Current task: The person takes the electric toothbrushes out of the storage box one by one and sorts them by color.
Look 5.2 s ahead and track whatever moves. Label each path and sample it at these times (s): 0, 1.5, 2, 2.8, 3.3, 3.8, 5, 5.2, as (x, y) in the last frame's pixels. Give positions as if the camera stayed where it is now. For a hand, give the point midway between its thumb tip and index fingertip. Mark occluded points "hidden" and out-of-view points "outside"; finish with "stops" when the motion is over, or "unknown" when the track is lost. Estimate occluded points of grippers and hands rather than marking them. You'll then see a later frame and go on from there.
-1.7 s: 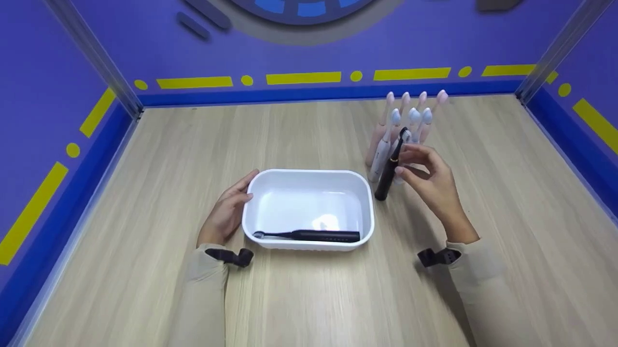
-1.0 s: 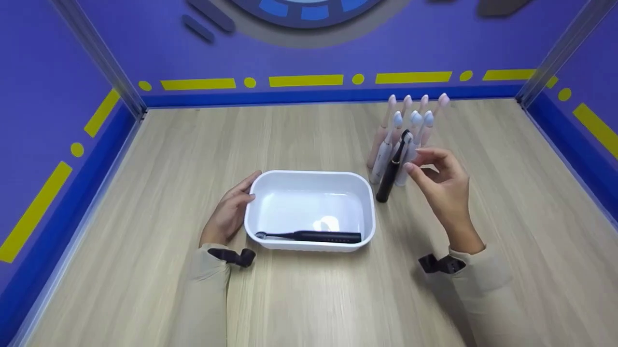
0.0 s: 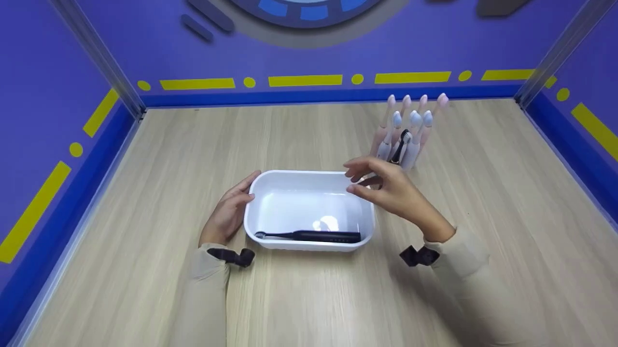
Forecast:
right hand: (350, 182) (315, 217) (315, 225) (317, 239) (319, 240) (318, 237) (319, 232) (319, 230)

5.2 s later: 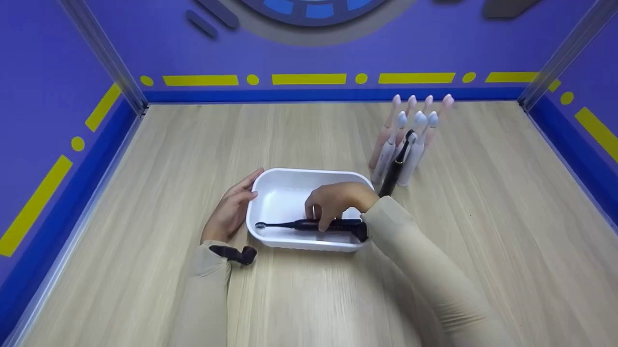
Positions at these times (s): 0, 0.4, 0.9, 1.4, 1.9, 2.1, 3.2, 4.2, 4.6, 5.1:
black electric toothbrush: (313, 225) (312, 216) (312, 205) (314, 199) (323, 194) (329, 190) (375, 172) (412, 168) stops
right hand: (321, 229) (323, 221) (322, 212) (326, 206) (335, 203) (340, 199) (381, 186) (413, 183) stops

